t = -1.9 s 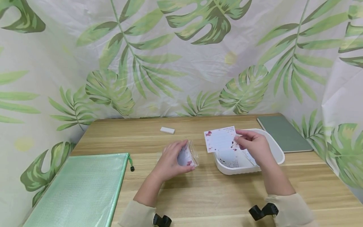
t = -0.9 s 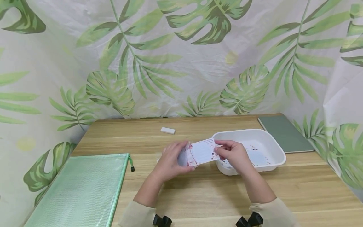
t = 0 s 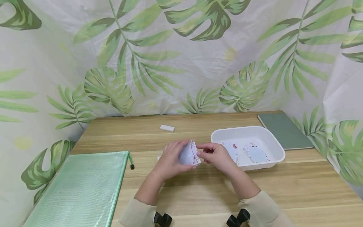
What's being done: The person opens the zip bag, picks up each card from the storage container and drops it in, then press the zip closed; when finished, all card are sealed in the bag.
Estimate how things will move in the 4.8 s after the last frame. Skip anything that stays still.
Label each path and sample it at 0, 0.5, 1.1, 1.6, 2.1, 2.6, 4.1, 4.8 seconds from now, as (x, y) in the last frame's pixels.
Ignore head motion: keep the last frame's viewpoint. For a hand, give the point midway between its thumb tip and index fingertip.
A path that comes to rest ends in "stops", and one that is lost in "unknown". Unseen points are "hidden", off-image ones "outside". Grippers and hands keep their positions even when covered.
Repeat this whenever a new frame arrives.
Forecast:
white floral card: (230, 152) (230, 152) (230, 152) (227, 151) (229, 150) (231, 137) (192, 153) (187, 156)
right hand: (190, 150) (191, 148) (219, 142) (220, 145) (225, 138) (232, 130) (195, 147) (187, 154)

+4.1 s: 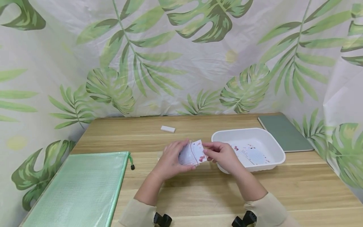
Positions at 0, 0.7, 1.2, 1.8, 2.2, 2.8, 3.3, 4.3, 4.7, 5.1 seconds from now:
white floral card: (233, 152) (233, 152) (233, 152) (229, 153) (229, 152) (231, 148) (226, 135) (205, 148) (201, 149) (199, 149)
right hand: (196, 148) (188, 154) (207, 141) (223, 148) (224, 147) (230, 139) (232, 131) (211, 142) (205, 144) (203, 145)

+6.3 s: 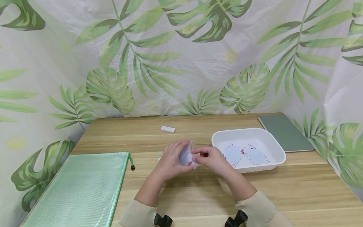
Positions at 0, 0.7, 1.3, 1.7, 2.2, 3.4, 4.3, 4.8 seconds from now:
white floral card: (233, 154) (233, 154) (231, 155) (231, 154) (233, 145) (203, 152) (192, 153) (187, 156)
right hand: (187, 155) (226, 143) (226, 148) (227, 144) (234, 134) (208, 142) (195, 148) (185, 153)

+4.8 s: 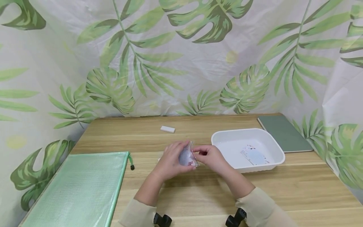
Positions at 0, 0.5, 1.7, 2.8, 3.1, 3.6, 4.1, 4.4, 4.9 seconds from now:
white floral card: (255, 156) (255, 156) (254, 156) (252, 152) (243, 142) (230, 137) (208, 147) (203, 147) (197, 150)
right hand: (185, 153) (207, 139) (243, 147) (244, 139) (242, 133) (235, 133) (214, 142) (207, 143) (201, 149)

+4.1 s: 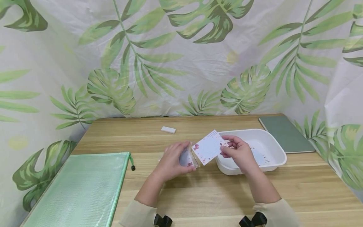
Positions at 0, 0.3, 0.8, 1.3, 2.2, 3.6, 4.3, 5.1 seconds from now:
white floral card: (208, 148) (203, 147) (198, 150) (195, 154) (189, 158) hidden hidden hidden
white floral card: (258, 156) (258, 156) (258, 156) (258, 156) (258, 156) (254, 156) (256, 157) (234, 136)
right hand: (214, 143) (208, 144) (201, 150) (200, 151) (189, 156) (240, 151) (242, 150) (239, 133)

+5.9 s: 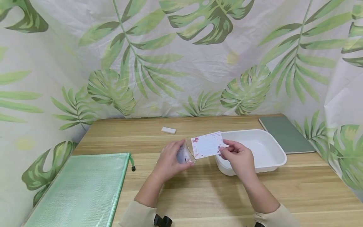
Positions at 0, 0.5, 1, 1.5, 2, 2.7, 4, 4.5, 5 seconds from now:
small clear zip bag: (184, 155) (185, 156) (186, 155) (187, 156) (187, 155) (189, 162) (192, 158) stops
white floral card: (207, 145) (203, 149) (195, 152) (189, 157) hidden hidden hidden hidden hidden
left hand: (183, 151) (184, 152) (186, 153) (187, 153) (185, 151) (175, 142) (174, 143) (180, 142) (180, 143)
right hand: (214, 145) (209, 147) (200, 150) (190, 156) (188, 157) (192, 145) (192, 141) (186, 142) (184, 142)

